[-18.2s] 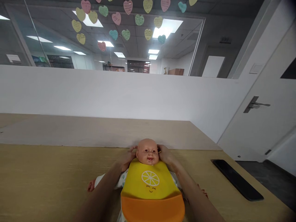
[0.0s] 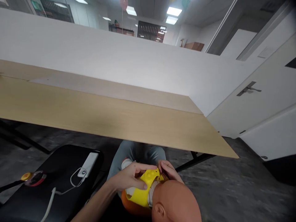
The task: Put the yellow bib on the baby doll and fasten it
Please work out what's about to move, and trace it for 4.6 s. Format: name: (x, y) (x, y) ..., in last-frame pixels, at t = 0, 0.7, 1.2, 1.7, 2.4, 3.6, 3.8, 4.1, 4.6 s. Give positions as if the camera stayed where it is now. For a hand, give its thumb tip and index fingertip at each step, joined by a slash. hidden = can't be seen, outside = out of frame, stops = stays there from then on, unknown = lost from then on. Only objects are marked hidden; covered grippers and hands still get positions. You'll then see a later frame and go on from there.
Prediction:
yellow bib with orange pocket: (140, 192) (137, 192) (137, 191) (136, 191) (136, 190) (136, 190) (135, 190) (134, 190) (131, 194)
baby doll in white outfit: (166, 199) (161, 201) (160, 202) (160, 202) (159, 202) (158, 201) (158, 201) (157, 201) (156, 198)
left hand: (150, 193)/(159, 170) (153, 169)/(151, 178) (153, 168)/(153, 166) (150, 172)/(151, 164) (148, 173)/(150, 158) (147, 175)/(150, 158) (147, 175)/(151, 158) (144, 176)/(149, 157) (135, 187)/(143, 176)
right hand: (161, 166)/(160, 175) (150, 178)/(157, 174) (149, 173)/(148, 181) (150, 170)/(148, 177) (151, 168)/(151, 174) (151, 166)/(151, 168) (153, 165)/(151, 163) (155, 162)/(153, 161) (156, 159)/(156, 163)

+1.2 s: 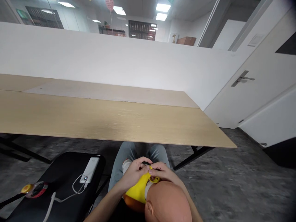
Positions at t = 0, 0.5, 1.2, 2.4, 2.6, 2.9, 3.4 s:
yellow bib with orange pocket: (138, 191) (137, 191) (136, 190) (137, 190) (137, 190) (135, 190) (132, 194)
left hand: (152, 166)/(153, 165) (149, 170)/(150, 163) (147, 172)/(149, 157) (146, 174)/(149, 156) (146, 174)/(149, 157) (144, 176)/(148, 156) (133, 187)/(142, 175)
right hand: (149, 172)/(149, 179) (150, 169)/(149, 176) (151, 167)/(151, 172) (151, 165)/(151, 167) (152, 163)/(151, 162) (155, 160)/(153, 159) (155, 157)/(156, 161)

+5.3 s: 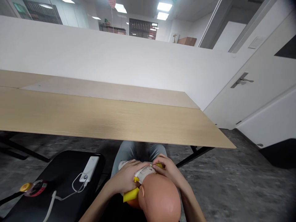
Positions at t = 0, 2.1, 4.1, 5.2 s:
yellow bib with orange pocket: (131, 196) (143, 189) (150, 119) (152, 114)
baby doll in white outfit: (154, 191) (154, 166) (150, 109) (150, 106)
left hand: (143, 184)/(153, 166) (148, 158)/(150, 157) (148, 106)/(147, 110) unknown

